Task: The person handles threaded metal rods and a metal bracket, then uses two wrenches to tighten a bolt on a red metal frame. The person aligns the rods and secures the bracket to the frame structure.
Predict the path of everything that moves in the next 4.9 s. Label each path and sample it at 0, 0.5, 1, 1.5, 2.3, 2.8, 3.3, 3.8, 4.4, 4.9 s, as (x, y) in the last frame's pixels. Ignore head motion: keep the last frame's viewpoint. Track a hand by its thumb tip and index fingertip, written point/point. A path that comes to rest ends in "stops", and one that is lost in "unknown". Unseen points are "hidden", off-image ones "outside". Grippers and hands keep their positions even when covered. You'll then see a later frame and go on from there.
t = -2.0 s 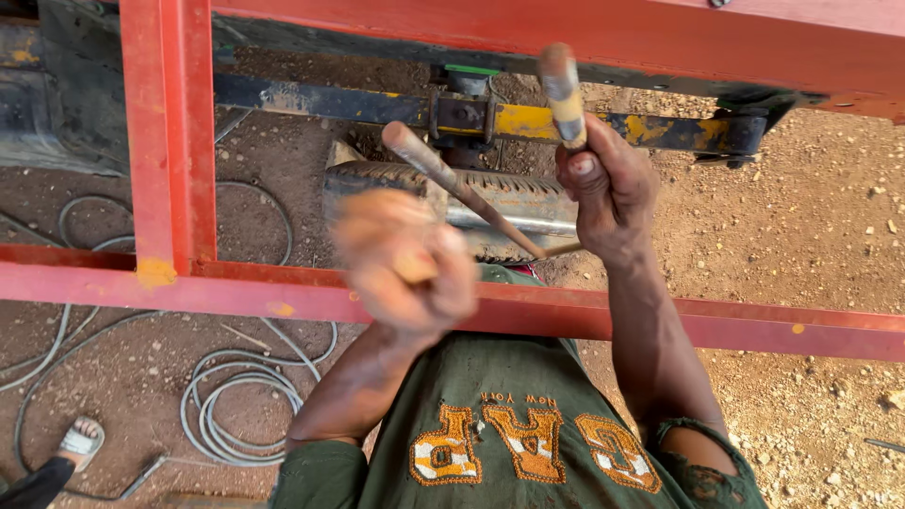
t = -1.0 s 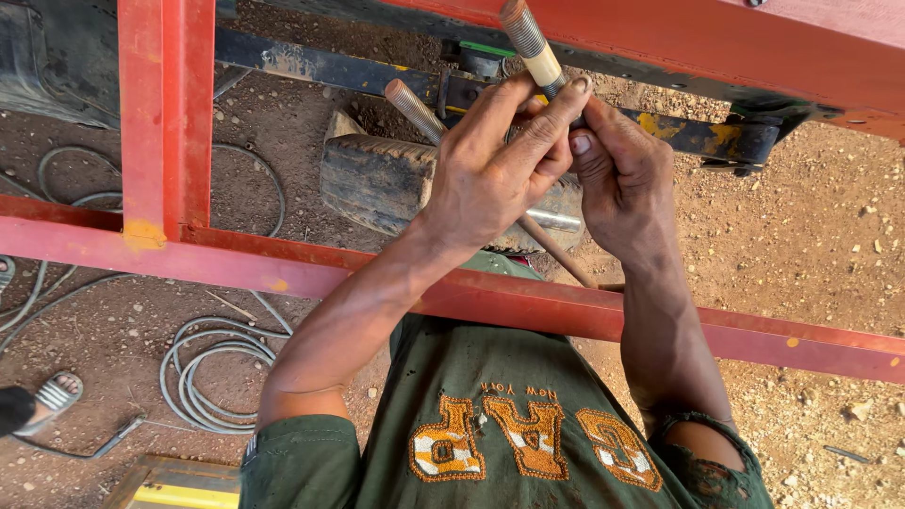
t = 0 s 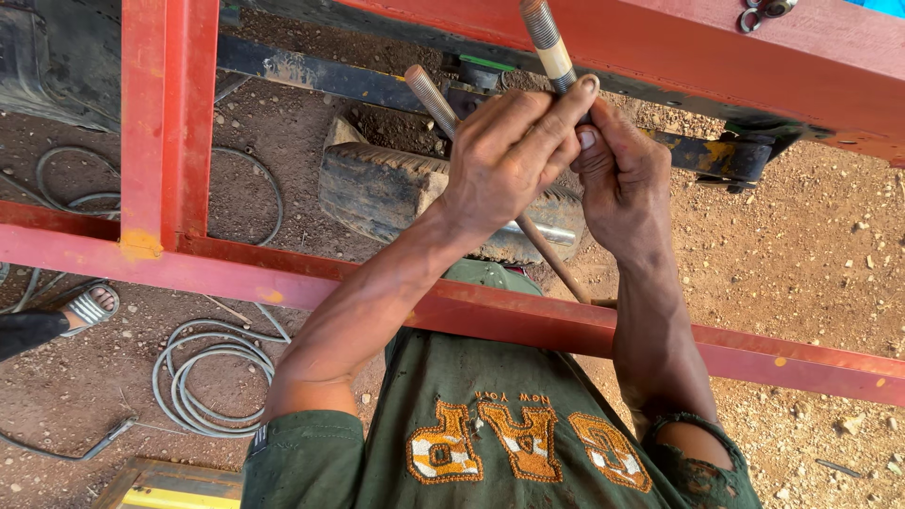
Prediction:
rusty threaded U-bolt: (527, 226) (530, 225) (527, 215) (525, 214) (529, 213) (523, 209) (528, 224) (521, 227) (523, 239) (538, 233)
strip of beige tape: hidden hidden hidden hidden hidden hidden hidden (573, 133) (568, 165) hidden
left hand: (568, 124)/(588, 80) (574, 119)/(597, 69) (562, 126)/(588, 80) (562, 122)/(588, 71) (562, 128)/(585, 76) (550, 133)/(579, 85) (564, 131)/(587, 80) (555, 118)/(547, 61) (577, 135)/(568, 120) (599, 196)/(597, 173)
right hand: (577, 127)/(567, 97) (581, 124)/(577, 95) (570, 126)/(567, 89) (574, 122)/(565, 95) (568, 128)/(563, 91) (571, 128)/(564, 98) (575, 132)/(568, 101) (572, 143)/(564, 118) (577, 182)/(581, 168) (581, 213)/(600, 209)

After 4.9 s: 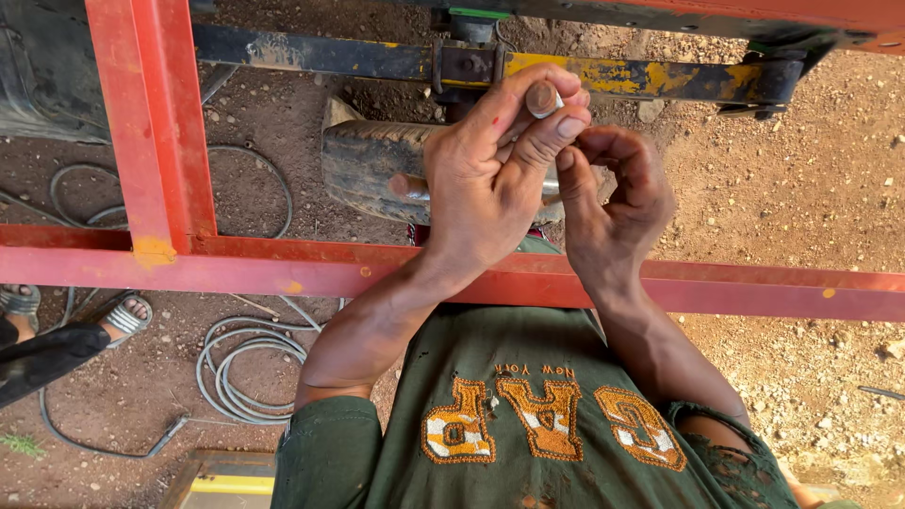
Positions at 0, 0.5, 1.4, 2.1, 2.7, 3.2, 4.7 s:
rusty threaded U-bolt: (516, 177) (545, 193) (539, 179) (533, 163) (569, 158) (568, 150) (544, 173)
left hand: (572, 120)/(566, 95) (625, 151)/(608, 109) (610, 134)/(595, 97) (610, 106)/(600, 58) (594, 101)/(601, 58) (618, 95)/(598, 77) (571, 75)/(575, 36)
right hand: (564, 148)/(584, 140) (608, 140)/(608, 149) (587, 140)/(599, 147) (574, 134)/(598, 107) (602, 110)/(609, 100) (617, 106)/(618, 95) (582, 140)/(607, 112)

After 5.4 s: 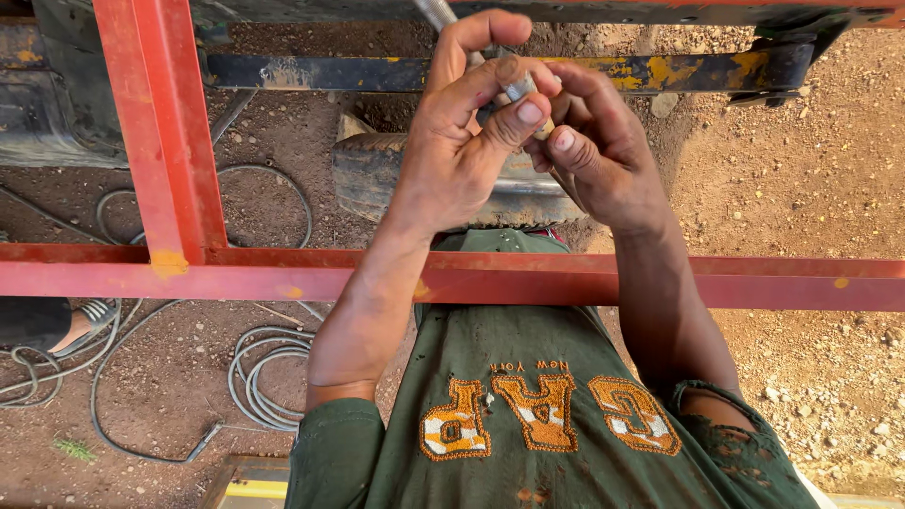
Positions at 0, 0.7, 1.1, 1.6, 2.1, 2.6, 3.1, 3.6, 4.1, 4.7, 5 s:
rusty threaded U-bolt: (544, 148) (522, 175) (531, 160) (543, 156) (525, 163) (535, 150) (555, 149) (560, 158) (571, 160) (571, 160) (563, 164)
strip of beige tape: (543, 129) (531, 151) (527, 128) (540, 122) hidden hidden hidden hidden (613, 94) (609, 124) (602, 123)
left hand: (540, 103)/(544, 95) (541, 133)/(547, 113) (534, 94)/(536, 74) (537, 89)/(546, 64) (548, 94)/(547, 65) (573, 75)/(562, 39) (577, 74)/(569, 20) (572, 103)/(588, 76) (582, 105)/(604, 59) (580, 112)/(593, 65) (583, 100)/(593, 52)
right hand: (558, 139)/(552, 74) (545, 159)/(537, 135) (556, 119)/(544, 113) (562, 117)/(559, 119) (551, 119)/(560, 122) (569, 105)/(572, 110) (572, 111)/(573, 96) (578, 127)/(575, 116) (573, 135)/(595, 88) (598, 140)/(608, 112) (584, 132)/(596, 121)

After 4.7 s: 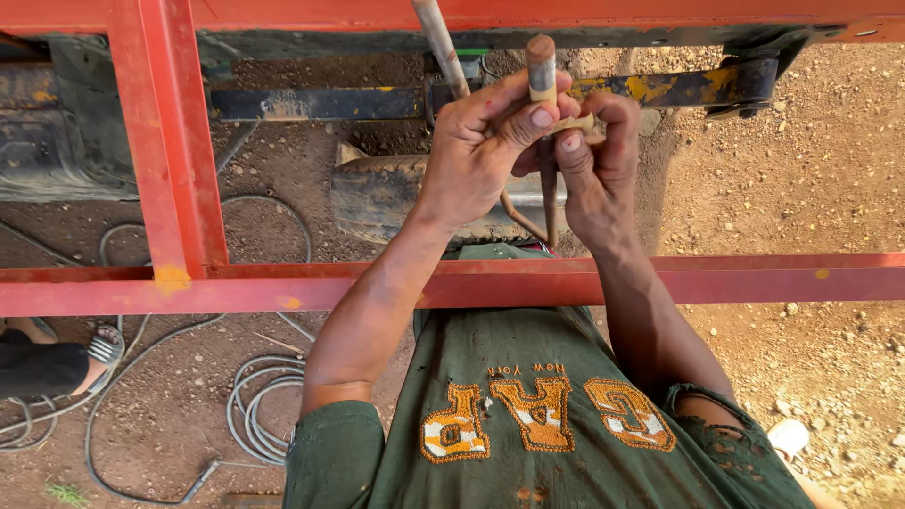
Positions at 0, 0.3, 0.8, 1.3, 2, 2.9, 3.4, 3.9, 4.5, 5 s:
rusty threaded U-bolt: (546, 163) (539, 167) (547, 161) (556, 175) (624, 117) (593, 157) (635, 178) (644, 204) (642, 239) (635, 258)
strip of beige tape: (580, 126) (574, 125) (590, 99) (604, 136) (668, 172) hidden hidden hidden hidden hidden
left hand: (549, 115)/(559, 70) (552, 104)/(559, 58) (559, 119)/(584, 75) (579, 150)/(593, 101) (626, 129)/(654, 77) (684, 211)/(718, 156) (695, 246)/(752, 204) (613, 168)/(605, 152) (623, 248)/(627, 190) (670, 317)/(727, 256)
right hand: (570, 142)/(579, 114) (557, 134)/(569, 124) (577, 107)/(583, 96) (587, 153)/(601, 138) (692, 176)/(669, 168) (758, 199)/(749, 166) (826, 247)/(771, 223) (888, 318)/(820, 292) (871, 301)/(860, 234) (814, 253)/(852, 212)

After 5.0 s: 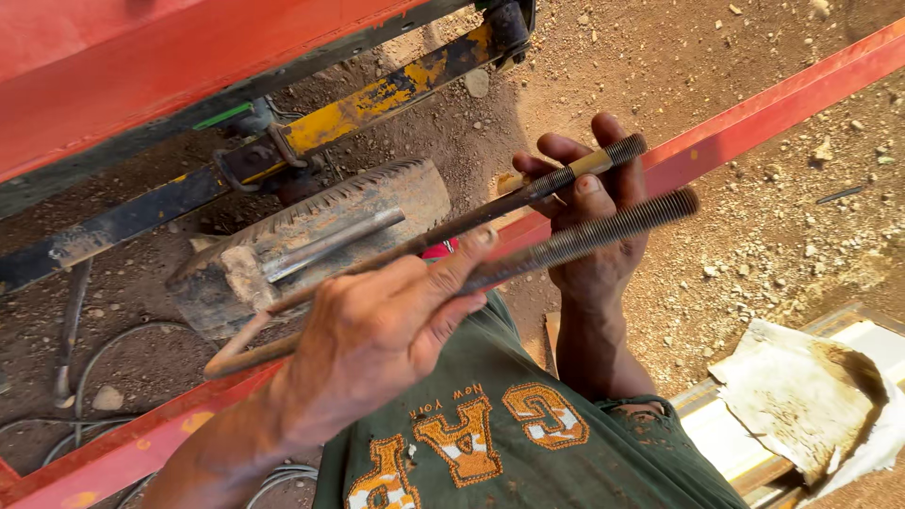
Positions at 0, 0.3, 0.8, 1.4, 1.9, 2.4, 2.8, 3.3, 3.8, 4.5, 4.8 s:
rusty threaded U-bolt: (438, 262) (400, 297) (331, 296) (311, 290) (315, 294) (313, 304) (309, 305) (308, 301) (311, 303) (313, 309) (323, 301)
left hand: (480, 307)/(488, 234) (431, 362)/(489, 295) (407, 351)/(455, 301) (421, 339)/(452, 293) (415, 343)/(449, 295) (414, 346)/(445, 299) (417, 355)/(445, 308) (422, 351)/(456, 302) (416, 358)/(449, 306) (423, 359)/(456, 309) (404, 347)/(441, 294)
right hand: (588, 177)/(607, 123) (562, 210)/(591, 151) (550, 235)/(526, 212) (526, 245)/(507, 232) (522, 247)/(505, 235) (520, 250)/(502, 241) (528, 257)/(510, 249) (519, 256)/(501, 254) (520, 253)/(512, 257) (524, 264)/(513, 267) (545, 262)/(508, 253)

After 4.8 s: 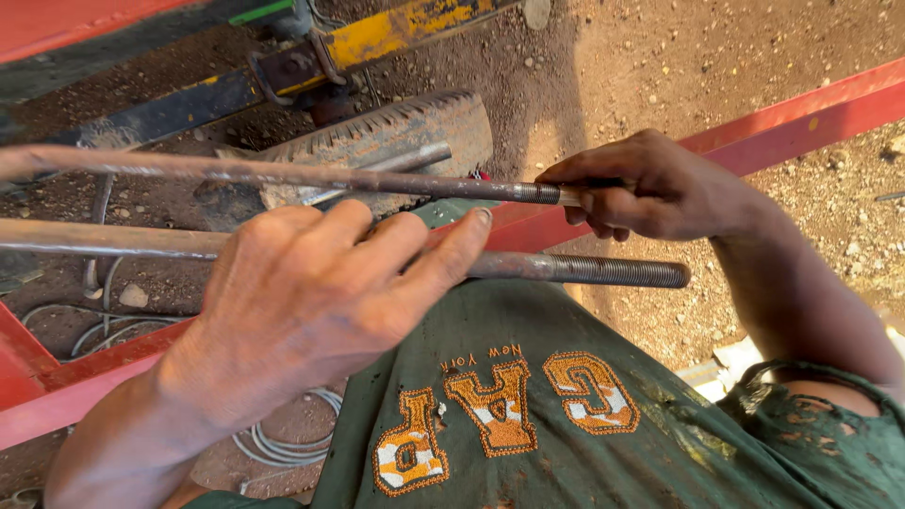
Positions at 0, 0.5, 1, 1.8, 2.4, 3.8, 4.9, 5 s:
rusty threaded U-bolt: (332, 212) (405, 264) (454, 279) (416, 293) (377, 306) (383, 304) (369, 304) (375, 305)
left hand: (421, 274)/(471, 217) (456, 327)/(517, 278) (502, 342)/(486, 217) (459, 252)/(449, 219) (458, 249)/(431, 227) (454, 248)/(433, 224) (454, 247)/(433, 218) (450, 243)/(434, 211)
right hand: (593, 203)/(550, 190) (612, 203)/(570, 217) (605, 137)/(581, 213) (612, 192)/(604, 168) (594, 209)/(583, 188) (597, 213)/(577, 190) (584, 197)/(578, 185) (587, 197)/(574, 181)

